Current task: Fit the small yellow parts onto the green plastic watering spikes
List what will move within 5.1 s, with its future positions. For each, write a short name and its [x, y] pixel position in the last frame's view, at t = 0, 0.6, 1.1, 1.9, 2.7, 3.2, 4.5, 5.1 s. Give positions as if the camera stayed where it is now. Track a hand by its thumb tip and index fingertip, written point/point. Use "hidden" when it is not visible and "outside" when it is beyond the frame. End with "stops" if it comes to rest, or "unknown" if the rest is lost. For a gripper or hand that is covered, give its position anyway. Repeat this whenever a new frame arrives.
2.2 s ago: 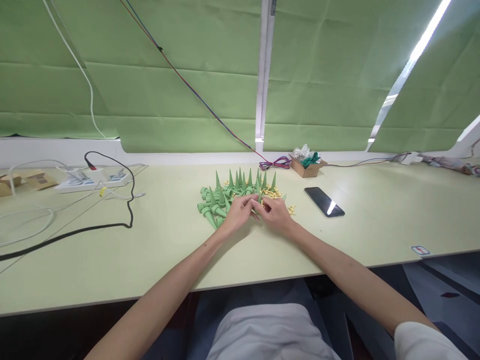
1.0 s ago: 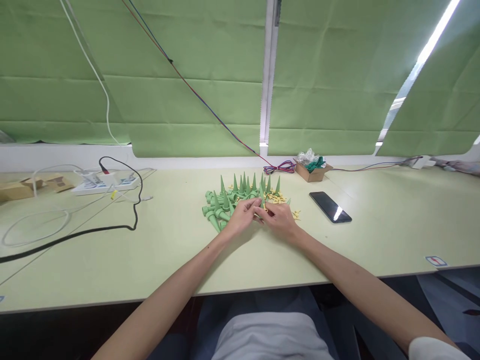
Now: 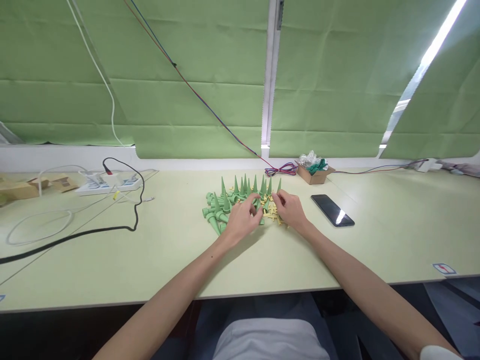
small yellow part: hidden hidden hidden [272, 204] [274, 203] [273, 202] [259, 202] [265, 199]
left hand: [262, 208]/[264, 200] [262, 215]/[262, 225] [261, 214]/[261, 226] [265, 210]/[264, 219] [265, 212]/[266, 221] [265, 212]/[265, 221] [264, 204]/[266, 206] [267, 204]/[264, 216]
right hand: [272, 194]/[277, 205] [275, 202]/[270, 202] [281, 202]/[272, 200] [275, 208]/[270, 206] [277, 206]/[271, 202] [277, 207]/[270, 204] [266, 209]/[257, 204] [268, 197]/[267, 199]

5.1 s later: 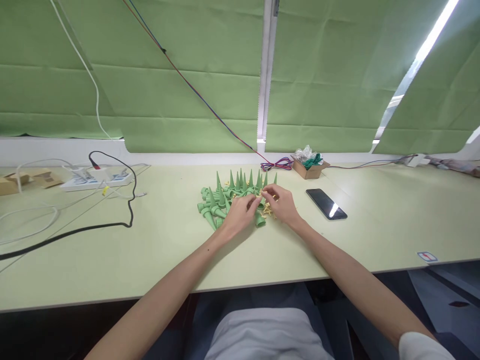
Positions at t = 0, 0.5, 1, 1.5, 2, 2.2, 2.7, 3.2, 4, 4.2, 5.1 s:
green cone spike: [259, 218] [258, 216] [259, 213] [253, 199] stops
left hand: [262, 199]/[259, 211] [268, 216]/[262, 221] [267, 218]/[263, 217] [259, 202]/[258, 190] [255, 201]/[257, 189] [255, 202]/[258, 189] [256, 200]/[258, 189] [255, 198]/[259, 191] [258, 201]/[263, 194] stops
right hand: [264, 192]/[262, 195] [264, 191]/[262, 197] [264, 192]/[260, 196] [267, 189]/[266, 192] [267, 189]/[265, 193] [266, 190]/[264, 194] [261, 194]/[258, 194] [260, 195]/[258, 196] [263, 190]/[269, 205] [262, 191]/[262, 198] [261, 194]/[263, 202]

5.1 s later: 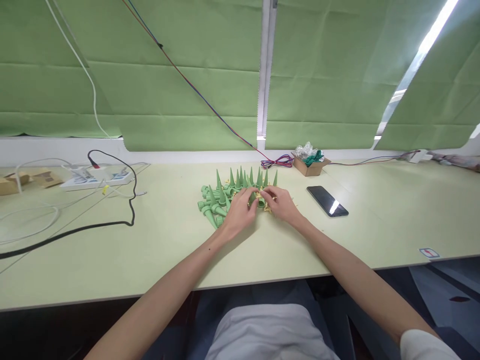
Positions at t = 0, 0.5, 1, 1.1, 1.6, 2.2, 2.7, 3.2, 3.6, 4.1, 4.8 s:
right hand: [261, 192]/[263, 200] [262, 188]/[265, 200] [261, 196]/[260, 199] [261, 196]/[261, 200] [259, 192]/[264, 204] [260, 191]/[268, 206] [259, 196]/[259, 198] [261, 193]/[267, 208] [261, 191]/[269, 208] [260, 195]/[262, 200] [261, 194]/[264, 200]

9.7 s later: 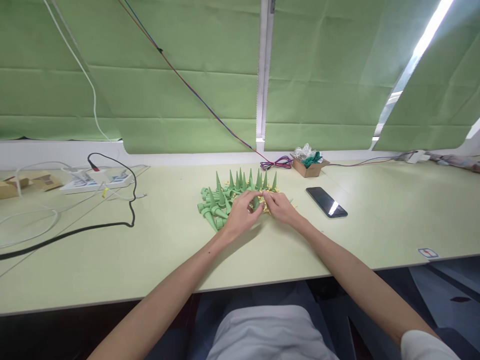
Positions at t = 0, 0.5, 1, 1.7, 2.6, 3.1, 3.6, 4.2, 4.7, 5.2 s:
left hand: [262, 203]/[265, 197] [260, 200]/[261, 193] [261, 200]/[261, 194] [261, 203]/[260, 196] [260, 202]/[262, 196] [261, 202]/[263, 196] [259, 203]/[262, 200] [257, 206]/[257, 195] [261, 208]/[261, 193] [264, 215]/[268, 190]
right hand: [263, 192]/[271, 206] [263, 192]/[268, 205] [262, 193]/[268, 205] [260, 196]/[268, 207] [262, 193]/[271, 205] [263, 193]/[272, 204] [261, 195]/[272, 206] [253, 206]/[267, 209] [256, 203]/[265, 205] [258, 207]/[261, 205]

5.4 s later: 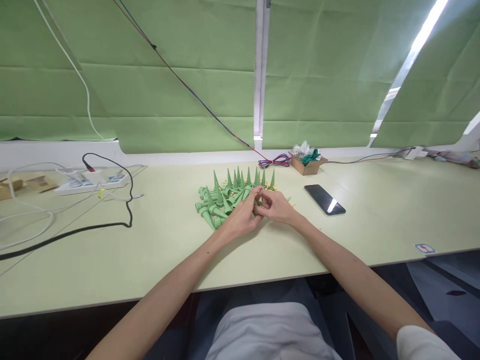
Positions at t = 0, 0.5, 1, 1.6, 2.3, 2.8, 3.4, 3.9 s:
green cone spike: [259, 200] [277, 188] [284, 181] [280, 184] stops
green cone spike: hidden [267, 205] [280, 206] stops
left hand: [262, 214]/[266, 188] [265, 206]/[265, 187] [262, 204]/[265, 201] [263, 207]/[264, 208] [263, 207]/[265, 209] stops
right hand: [257, 208]/[261, 206] [272, 187]/[276, 189] [284, 179]/[287, 185] [280, 182]/[281, 189] [280, 186]/[278, 188] [278, 195]/[276, 193] [276, 196]/[275, 197] [273, 194]/[273, 195]

